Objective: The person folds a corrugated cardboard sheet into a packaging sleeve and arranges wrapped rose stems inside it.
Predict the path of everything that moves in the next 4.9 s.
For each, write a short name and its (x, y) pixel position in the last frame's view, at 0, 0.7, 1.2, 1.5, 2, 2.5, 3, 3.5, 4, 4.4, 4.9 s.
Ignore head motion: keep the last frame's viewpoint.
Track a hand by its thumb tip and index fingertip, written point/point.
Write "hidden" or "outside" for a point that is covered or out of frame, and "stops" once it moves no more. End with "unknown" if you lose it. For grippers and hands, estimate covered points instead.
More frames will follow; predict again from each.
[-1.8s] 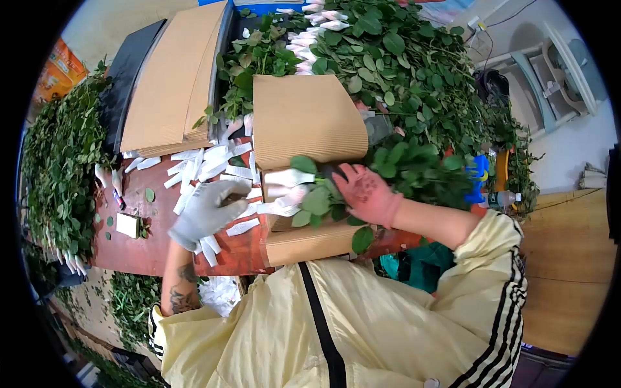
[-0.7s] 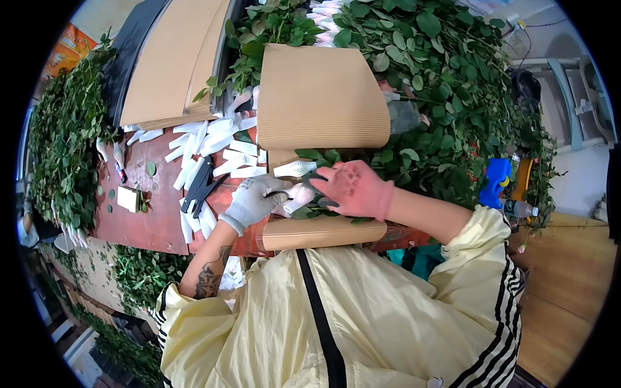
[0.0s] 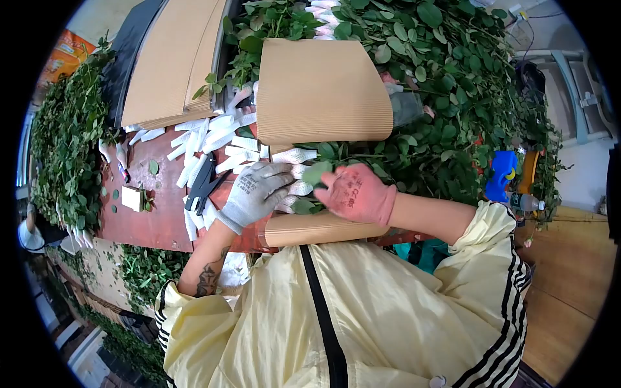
pink rose with leafy stem: (294, 205) (304, 202) (310, 203) (307, 201) (307, 202) (305, 202) (305, 202) (312, 204) (314, 204) stops
white mesh bud sleeve: (287, 205) (296, 202) (301, 202) (252, 203) hidden hidden hidden hidden hidden hidden hidden
white mesh bud sleeve: (299, 188) (297, 185) (297, 185) (297, 185) (297, 185) (301, 187) (277, 187) (242, 179) (242, 179) (242, 179) hidden
left hand: (286, 193)/(292, 177) (286, 210)/(287, 192) (282, 209)/(282, 203) (244, 196)/(243, 185) (293, 216)/(300, 210) (283, 195)/(285, 184) (254, 191)/(253, 185) (301, 212)/(310, 202) (300, 213)/(311, 205) (296, 213)/(305, 205) (302, 214)/(309, 204)
right hand: (330, 202)/(332, 195) (333, 203)/(335, 194) (330, 200)/(331, 194) (331, 201)/(336, 196) (332, 193)/(334, 186) (329, 191)/(330, 184) (329, 185)/(330, 182) (329, 194)/(332, 181) (328, 173)/(320, 164) (344, 172)/(331, 158) (341, 163)/(343, 156)

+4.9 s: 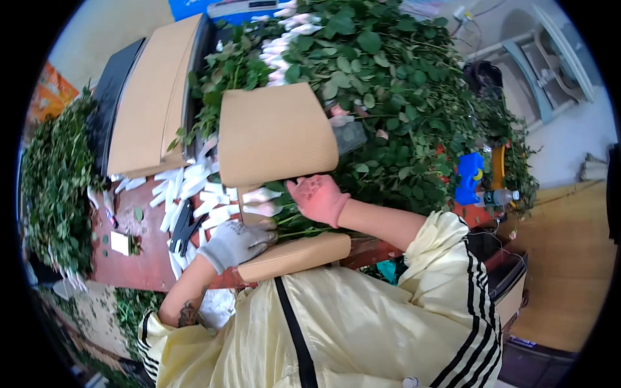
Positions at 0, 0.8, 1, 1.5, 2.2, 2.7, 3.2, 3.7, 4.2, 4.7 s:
pink rose with leafy stem: (281, 237) (282, 237) (284, 236) (281, 240) (268, 241) (268, 241) (268, 241) (268, 241) (272, 237) (273, 237)
pink rose with leafy stem: (276, 224) (277, 224) (277, 223) (279, 226) (266, 240) (266, 240) (266, 240) (264, 226) (271, 224) (276, 223)
pink rose with leafy stem: (271, 209) (535, 60) hidden (283, 54) (241, 122) (269, 98) outside (321, 168) (277, 206) (276, 194)
pink rose with leafy stem: (267, 195) (532, 53) hidden (294, 23) (218, 64) (221, 47) (242, 114) stops
white mesh bud sleeve: (262, 209) (547, 61) hidden (274, 72) (229, 129) (369, 16) hidden (302, 181) (270, 209) (267, 196)
white mesh bud sleeve: (259, 196) (539, 49) (485, 24) (275, 26) (199, 67) (201, 49) (217, 87) (232, 117) stops
left hand: (267, 245)/(274, 236) (264, 245)/(269, 239) (265, 245)/(270, 238) (268, 246)/(272, 237) (221, 67)/(232, 53) (214, 42)/(231, 31) (267, 148)/(278, 117) (257, 233)/(256, 217) (267, 236)/(268, 228) (271, 230)/(271, 222)
right hand: (299, 197)/(300, 190) (518, 102)/(527, 86) (579, 100)/(580, 98) (365, 38)/(353, 8) (301, 119)/(295, 90) (268, 93)/(270, 51) outside (370, 180)/(358, 153) (302, 210)/(294, 194) (300, 205)/(290, 187)

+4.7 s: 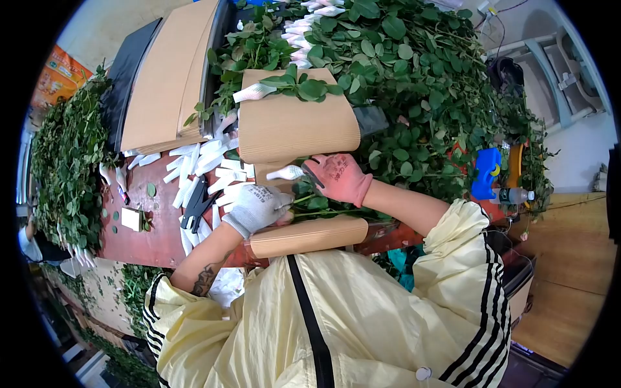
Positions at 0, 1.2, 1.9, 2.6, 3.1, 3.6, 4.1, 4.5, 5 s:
pink rose with leafy stem: (294, 173) (291, 189) (281, 186) stops
pink rose with leafy stem: (262, 91) (262, 91) (262, 91) (262, 91) outside (289, 176) (282, 175) stops
white mesh bud sleeve: (285, 174) (285, 188) hidden hidden hidden hidden hidden hidden hidden
white mesh bud sleeve: (252, 93) (252, 93) (252, 93) (252, 93) outside (277, 179) (275, 176) stops
left hand: (288, 209)/(288, 200) (269, 193)/(266, 188) (283, 219)/(283, 207) (277, 211)/(282, 192) (282, 204)/(280, 192) (278, 208)/(282, 194) (271, 195)/(274, 185) (275, 187)/(260, 182) (272, 184)/(263, 168)
right hand: (318, 185)/(310, 166) (308, 195)/(305, 180) (302, 192)/(296, 178) (276, 161)/(266, 136) (384, 22)/(379, 4) (320, 182)/(307, 173) (300, 173)/(298, 164) (307, 181)/(297, 165) (306, 181)/(299, 168)

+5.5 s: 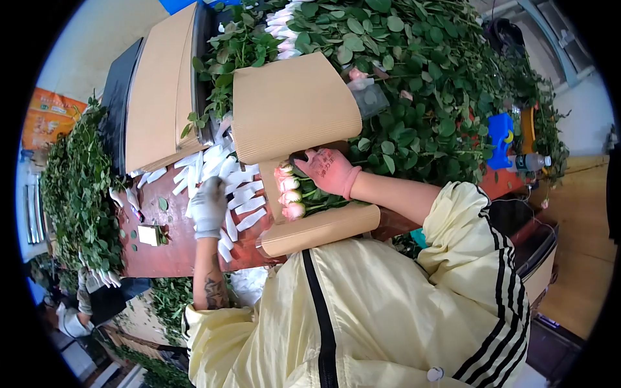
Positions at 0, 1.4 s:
left hand: (223, 184)/(220, 180) (287, 190)/(289, 175)
right hand: (309, 165)/(300, 158) (312, 194)/(305, 179)

